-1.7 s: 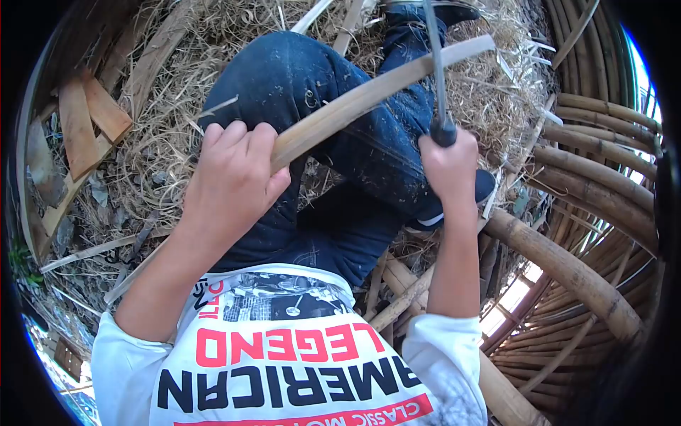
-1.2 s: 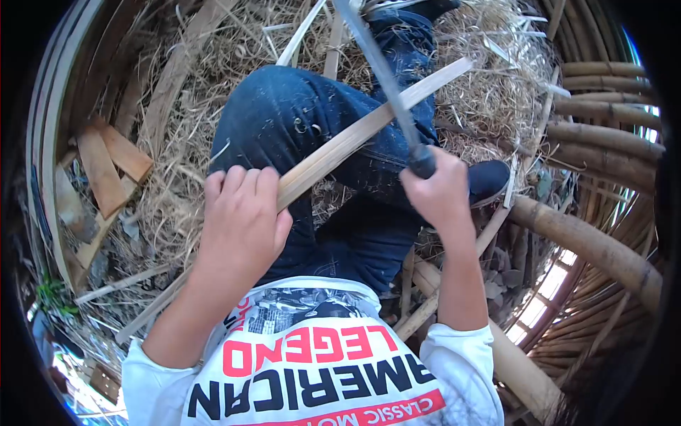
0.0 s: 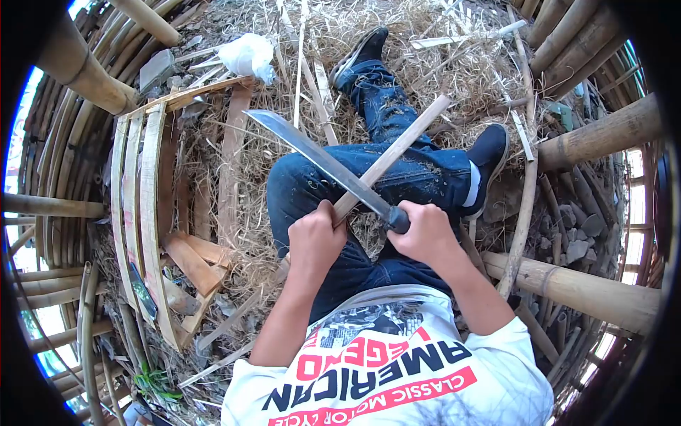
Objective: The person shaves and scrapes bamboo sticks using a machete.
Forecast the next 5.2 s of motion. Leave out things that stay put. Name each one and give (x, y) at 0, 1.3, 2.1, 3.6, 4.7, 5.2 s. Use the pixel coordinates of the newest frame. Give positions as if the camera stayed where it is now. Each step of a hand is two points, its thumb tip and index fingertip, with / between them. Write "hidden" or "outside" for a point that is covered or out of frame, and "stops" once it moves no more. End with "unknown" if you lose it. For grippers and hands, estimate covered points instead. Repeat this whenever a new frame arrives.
machete with dark handle: (330, 165) (372, 136) (423, 79) (348, 99) (456, 70) (423, 51)
flat bamboo stick: (356, 193) (357, 182) (360, 174) (355, 154) (355, 159) (349, 141)
left hand: (341, 219)/(329, 220) (343, 205)/(329, 210) (341, 205)/(327, 212) (326, 192)/(313, 214) (329, 233)/(306, 226) (324, 194)/(305, 215)
right hand: (390, 231)/(400, 221) (433, 196)/(441, 188) (452, 149)/(457, 142) (401, 185)/(416, 183) (478, 128)/(491, 142) (442, 144)/(445, 157)

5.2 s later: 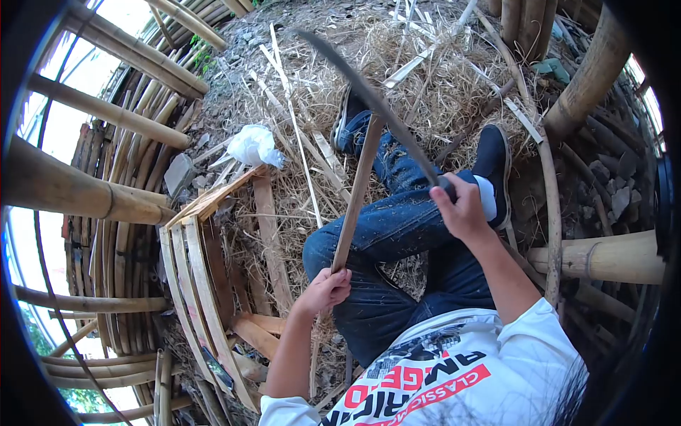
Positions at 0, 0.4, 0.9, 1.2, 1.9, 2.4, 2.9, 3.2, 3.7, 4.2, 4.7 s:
machete with dark handle: (381, 106) (337, 151) (444, 77) (477, 114) (328, 201) (333, 184) (429, 93) (427, 96) (320, 218) (377, 119) (367, 110)
flat bamboo stick: (352, 213) (357, 222) (359, 223) (358, 219) (366, 226) (362, 229) (366, 223) (361, 221) (349, 227) (348, 234) (343, 228)
left hand: (344, 266)/(335, 286) (359, 279)/(349, 287) (358, 287)/(345, 293) (356, 271)/(348, 285) (359, 264)/(356, 281) (357, 266)/(356, 278) (356, 268)/(352, 284) (358, 262)/(355, 280) (352, 255)/(354, 273) (352, 257)/(354, 274) (352, 253)/(348, 272)
right hand: (428, 190)/(440, 196) (407, 193)/(428, 178) (470, 141)/(482, 150) (476, 161)/(473, 181) (391, 225)/(418, 209) (397, 205)/(422, 189) (463, 138)/(478, 147) (441, 189)/(455, 198) (389, 211)/(392, 200) (430, 152)/(438, 148) (413, 189)/(420, 191)

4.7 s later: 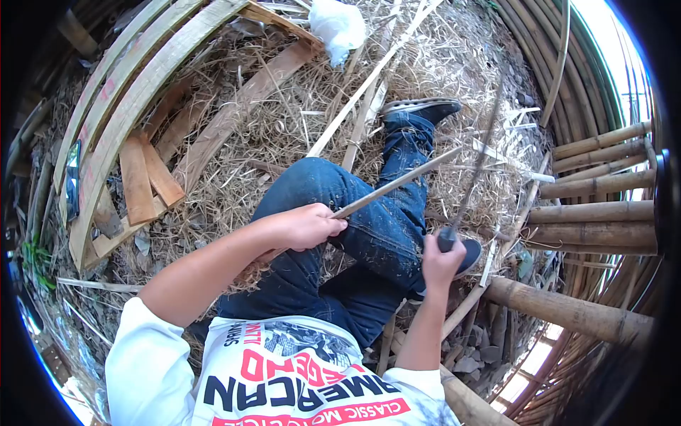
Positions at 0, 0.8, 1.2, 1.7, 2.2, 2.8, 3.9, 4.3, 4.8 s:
machete with dark handle: (481, 160) (451, 146) (437, 158) (399, 180) (436, 160) (491, 193) (436, 167) (334, 177) (418, 143)
flat bamboo stick: (367, 199) (350, 204) (367, 201) (390, 192) (392, 191) (379, 188) (386, 211) (380, 209) (376, 214)
left hand: (346, 224)/(326, 237) (332, 228)/(317, 242) (343, 226)/(323, 242) (350, 233)/(330, 245) (348, 232)/(331, 242) (341, 230)/(325, 243) (345, 244)/(332, 244) (342, 244)/(332, 242) (338, 245)/(325, 244)
right hand: (431, 234)/(433, 241) (451, 209)/(455, 214) (431, 223)/(438, 225) (415, 228)/(423, 225) (427, 224)/(437, 226) (428, 231)/(422, 239) (422, 247)/(434, 246) (373, 254)/(387, 247) (423, 220)/(433, 218)

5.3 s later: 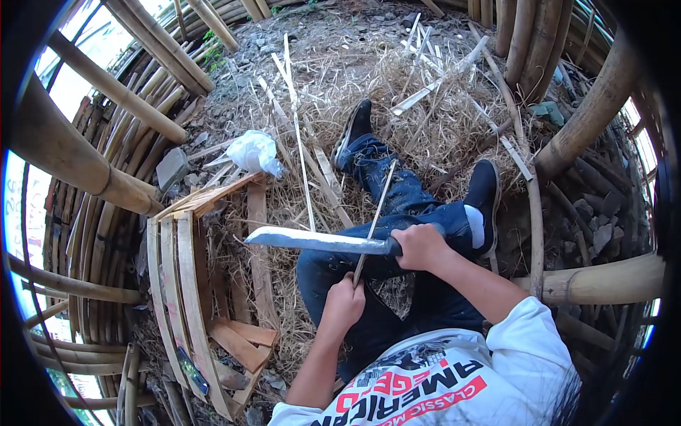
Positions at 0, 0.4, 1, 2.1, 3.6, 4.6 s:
machete with dark handle: (325, 242) (349, 187) (344, 177) (397, 127) (324, 227) (329, 251)
flat bamboo stick: (369, 236) (367, 237) (363, 240) (364, 236) (352, 245) (363, 240)
left hand: (359, 278)/(356, 282) (359, 278)/(356, 284) (359, 278)/(354, 284) (362, 275)/(355, 294) (366, 289)/(354, 290) (370, 293)/(356, 292)
right hand: (400, 254)/(402, 243) (416, 210)/(418, 202) (406, 206)/(410, 199) (407, 203)/(421, 204) (382, 249)/(406, 235) (385, 257)/(411, 238)

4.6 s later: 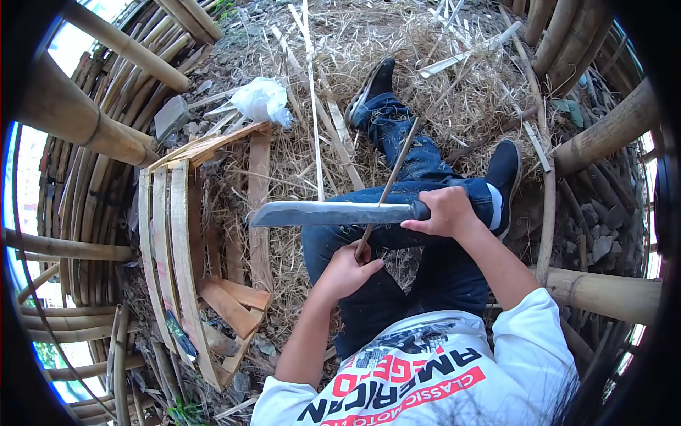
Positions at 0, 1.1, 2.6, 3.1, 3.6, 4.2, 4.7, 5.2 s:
machete with dark handle: (340, 213) (346, 189) (391, 112) (390, 110) (390, 112) (406, 106) (389, 132) (447, 67)
flat bamboo stick: (380, 204) (374, 209) (380, 211) (373, 224) (371, 224) (375, 226) (378, 221) (374, 235)
left hand: (382, 264)/(366, 261) (381, 261)/(364, 263) (384, 257)/(369, 260) (383, 256)/(366, 260) (382, 256)/(368, 260) (386, 259)/(369, 263) (386, 240)/(374, 263) (383, 258)/(372, 262)
right hand: (403, 226)/(431, 209) (409, 209)/(438, 195) (427, 158)/(446, 168) (420, 154)/(439, 164) (417, 155)/(438, 165) (433, 150)/(448, 160) (423, 162)/(445, 168) (473, 156)/(469, 178)

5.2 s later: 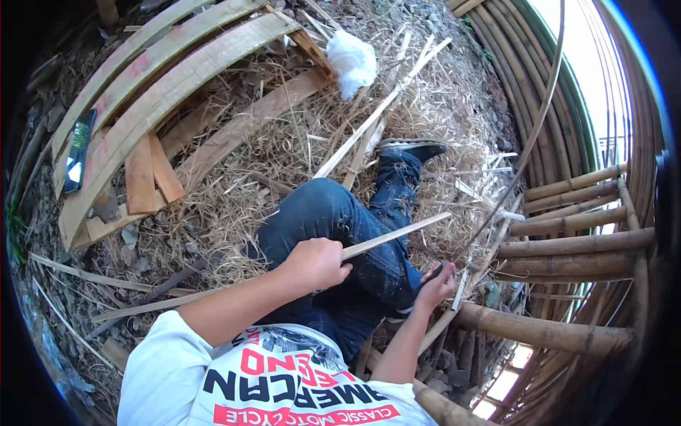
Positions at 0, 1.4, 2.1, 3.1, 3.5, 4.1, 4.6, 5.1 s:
machete with dark handle: (495, 210) (342, 219) (374, 217) (425, 219) (338, 225) (428, 227) (408, 214) (358, 213)
flat bamboo stick: (356, 249) (355, 255) (358, 254) (350, 259) (356, 252) (347, 259) stops
left hand: (349, 271)/(331, 264) (345, 269)/(333, 260) (343, 269)/(335, 261) (336, 270)/(333, 260) (338, 267)/(333, 257) (336, 270)/(332, 260) stops
right hand: (453, 263)/(433, 271) (371, 275)/(385, 282) (388, 274)/(399, 285) (417, 272)/(415, 284) (370, 284)/(390, 290) (425, 278)/(426, 290) (411, 268)/(416, 279) (380, 273)/(395, 281)

